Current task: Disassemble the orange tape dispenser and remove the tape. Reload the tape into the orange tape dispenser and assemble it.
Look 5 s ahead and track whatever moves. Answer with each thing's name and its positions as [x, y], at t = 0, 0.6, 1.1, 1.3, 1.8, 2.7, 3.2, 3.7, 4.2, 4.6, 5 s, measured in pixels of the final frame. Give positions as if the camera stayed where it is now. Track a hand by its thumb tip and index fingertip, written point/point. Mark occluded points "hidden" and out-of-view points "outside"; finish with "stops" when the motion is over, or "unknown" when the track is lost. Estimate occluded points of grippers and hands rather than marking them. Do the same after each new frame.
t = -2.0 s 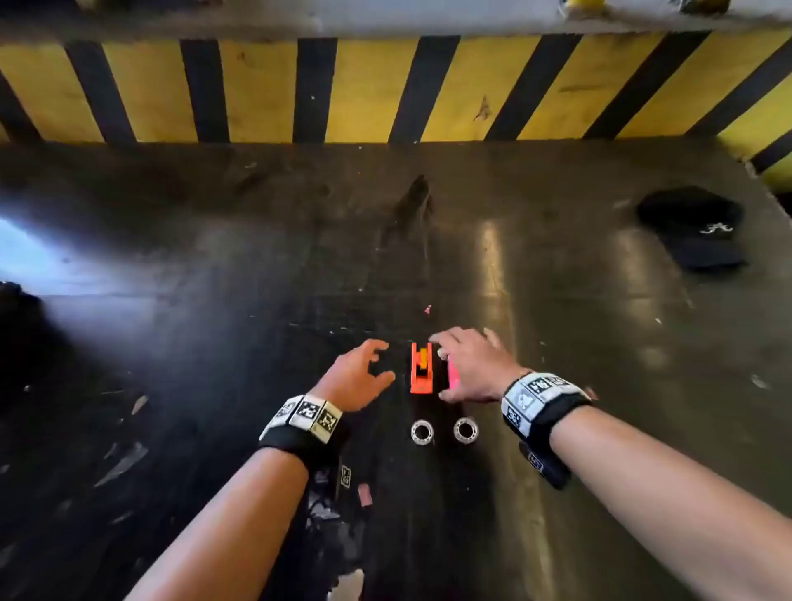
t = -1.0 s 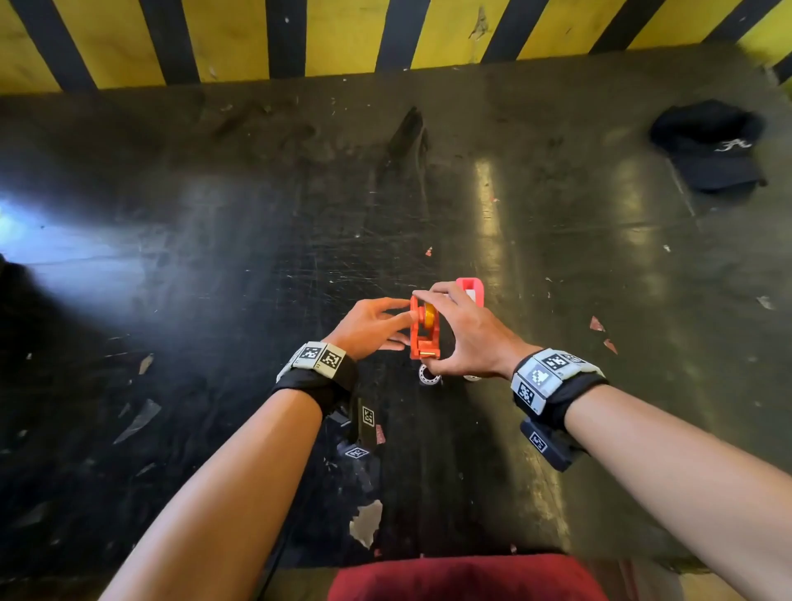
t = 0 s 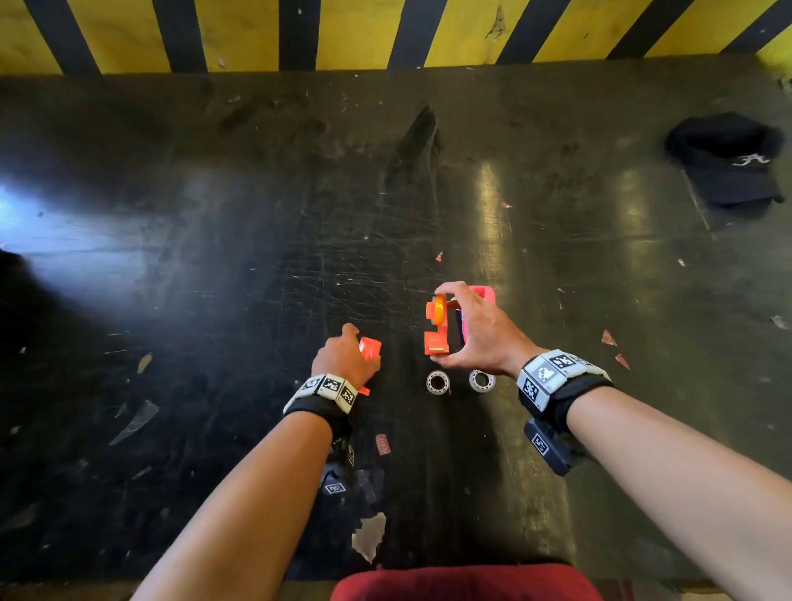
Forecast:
orange tape dispenser body: [438, 328] [438, 329] [461, 347] [468, 347] [476, 342] [451, 345] [454, 335] stops
orange dispenser side cover: [369, 359] [365, 359] [362, 359] [362, 359] hidden hidden [364, 348] [421, 325] stops
yellow tape roll: [438, 310] [431, 307] [408, 389] stops
clear tape roll: [438, 383] [438, 383] [438, 383] [438, 383] [448, 331] [448, 326] [451, 316] stops
left hand: [377, 356]/[356, 334] [433, 310]/[428, 303] [415, 397]/[410, 365] [441, 390]/[439, 352] [446, 345]/[445, 320] [443, 339]/[433, 307] [375, 352]/[351, 333] [423, 321]/[422, 297] [422, 322]/[421, 299] [428, 319]/[425, 297] [428, 319]/[428, 296]
right hand: [435, 358]/[441, 295] [432, 361]/[440, 295] [454, 381]/[461, 306] [460, 381]/[465, 306] [472, 373]/[477, 305] [447, 376]/[453, 314] [449, 366]/[456, 306] [439, 369]/[446, 307] [437, 372]/[446, 306] [440, 370]/[451, 303] [441, 370]/[452, 302]

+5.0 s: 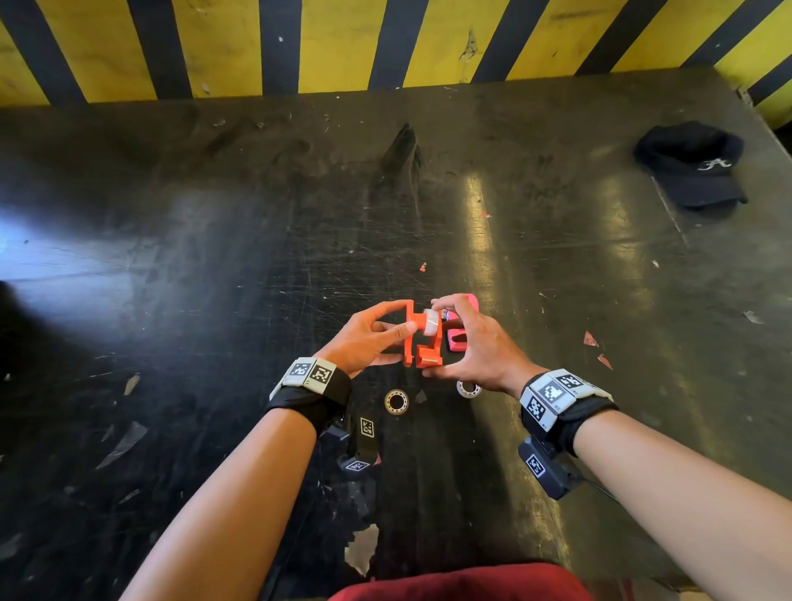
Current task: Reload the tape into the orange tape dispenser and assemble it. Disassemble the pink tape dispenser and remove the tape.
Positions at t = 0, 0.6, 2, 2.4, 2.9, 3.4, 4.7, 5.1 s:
orange tape dispenser body: [432, 342] [429, 340] [433, 342] [434, 344] [433, 348] [433, 344] [429, 336] [418, 318]
orange dispenser side cover: [410, 332] [416, 334] [422, 342] [423, 343] [423, 340] [423, 339] [416, 334] [407, 315]
clear tape roll: [431, 322] [429, 322] [435, 323] [436, 327] [433, 333] [433, 329] [425, 324] [416, 307]
left hand: [411, 326]/[411, 304] [420, 326]/[416, 304] [431, 325]/[433, 317] [432, 333]/[432, 328] [430, 365]/[431, 364] [428, 375]/[430, 369] [432, 378]/[415, 300] [422, 350]/[407, 287]
right hand: [426, 376]/[434, 309] [423, 375]/[432, 308] [431, 376]/[440, 313] [429, 381]/[431, 297] [427, 385]/[424, 311] [427, 379]/[427, 306] [426, 379]/[424, 293] [461, 334]/[455, 276]

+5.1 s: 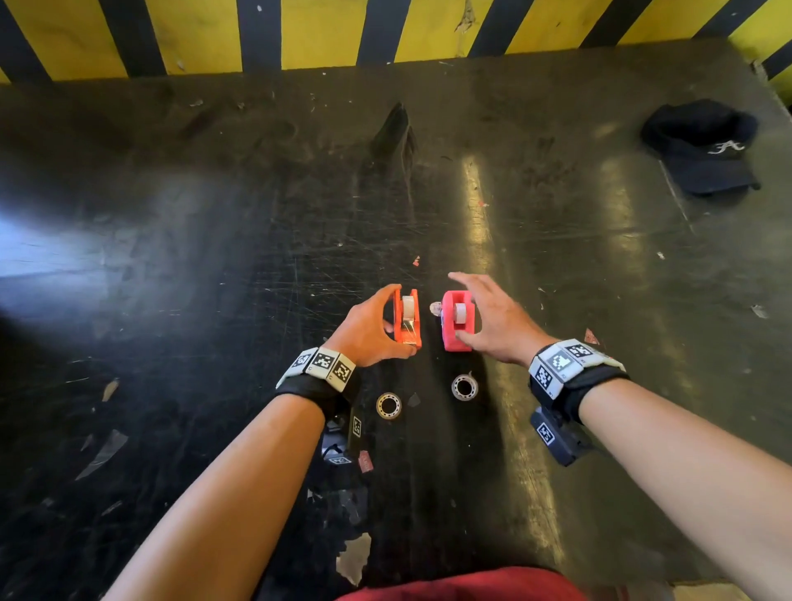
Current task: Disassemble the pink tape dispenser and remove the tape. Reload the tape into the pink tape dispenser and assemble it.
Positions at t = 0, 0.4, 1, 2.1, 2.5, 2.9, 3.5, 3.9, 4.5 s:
clear tape roll: [460, 313] [460, 313] [457, 306] [427, 306] [424, 297] [422, 307] [428, 323] [433, 394] [434, 399]
small clear plastic spindle: hidden hidden hidden hidden hidden [415, 309] [435, 323] [470, 332] [488, 344]
left hand: [414, 354]/[399, 285] [419, 355]/[399, 292] [430, 313]/[428, 282] [427, 324]/[428, 290] [423, 316]/[423, 286] [423, 327]/[421, 295] [429, 342]/[427, 309] [437, 404]/[433, 382] [480, 393]/[455, 370]
right hand: [456, 335]/[450, 274] [459, 358]/[453, 287] [455, 356]/[456, 277] [461, 359]/[460, 287] [453, 352]/[454, 279] [434, 312]/[436, 307] [433, 325]/[437, 324] [476, 331]/[480, 338] [487, 343]/[495, 347]

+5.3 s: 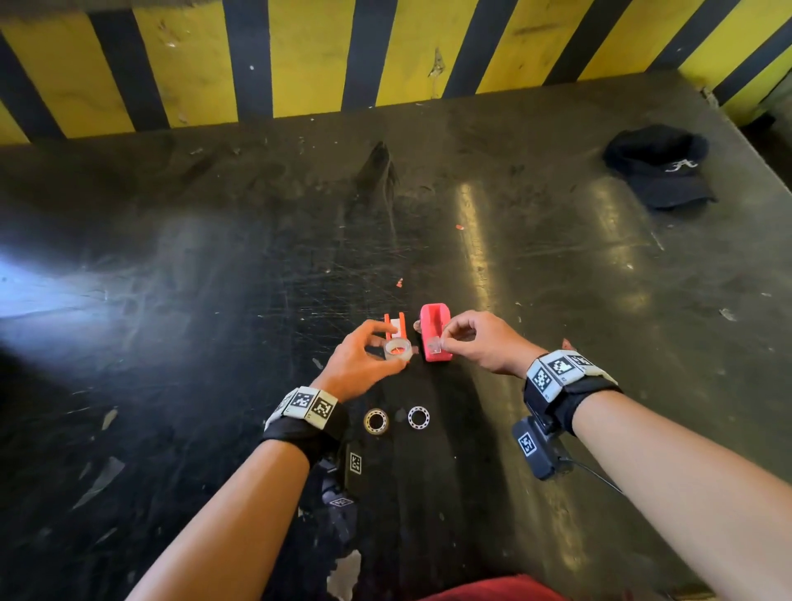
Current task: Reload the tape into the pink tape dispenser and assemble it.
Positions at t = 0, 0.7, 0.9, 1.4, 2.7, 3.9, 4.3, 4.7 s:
clear tape roll: [398, 351] [411, 347] [414, 346] [418, 346] [423, 330] [416, 330] stops
pink tape dispenser: [436, 332] [436, 332] [436, 332] [436, 332] [424, 339] [417, 339] stops
left hand: [404, 361]/[397, 333] [412, 364]/[417, 330] [415, 362]/[421, 327] [419, 361]/[422, 328] [423, 343]/[420, 317] [401, 338]/[404, 316] [416, 340]/[413, 330] [414, 353]/[417, 350]
right hand: [439, 346]/[442, 350] [427, 345]/[427, 346] [428, 344]/[427, 345] [427, 344]/[426, 343] [423, 380]/[418, 303] [416, 380]/[420, 314] stops

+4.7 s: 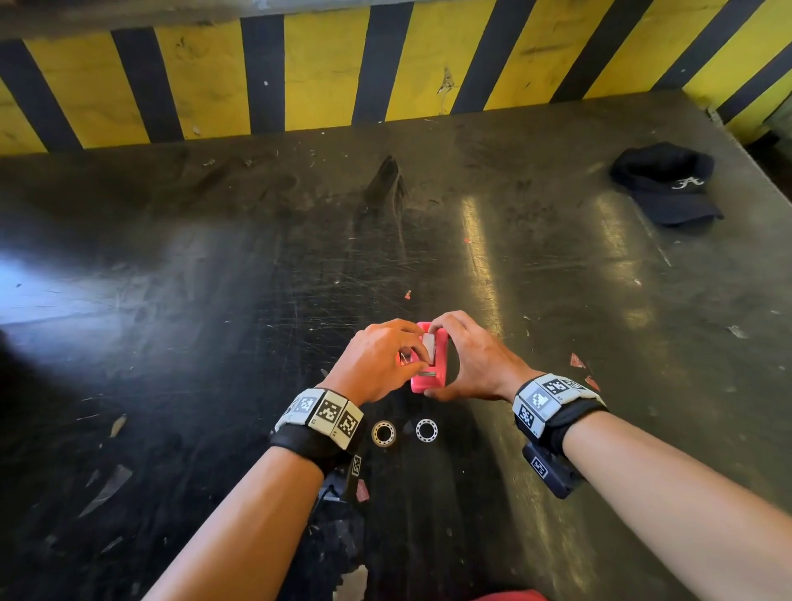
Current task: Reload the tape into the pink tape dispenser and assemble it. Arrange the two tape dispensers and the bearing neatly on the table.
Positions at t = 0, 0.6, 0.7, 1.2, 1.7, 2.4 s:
yellow tape roll: [384, 434] [384, 434] [384, 434] [384, 434] [383, 431] [346, 380]
pink tape dispenser: [429, 357] [430, 350] [431, 350] [441, 345] [435, 342] [435, 342]
clear tape roll: [426, 430] [426, 430] [426, 430] [426, 430] [426, 430] [383, 373]
left hand: [425, 366]/[427, 363] [424, 380]/[434, 376] [415, 374]/[432, 376] [387, 421]/[392, 388] [384, 447]/[389, 412] [353, 398]/[351, 371]
right hand: [425, 397]/[429, 331] [422, 389]/[429, 327] [426, 388]/[432, 325] [444, 381]/[438, 317] [432, 385]/[433, 319] [384, 391]/[379, 373]

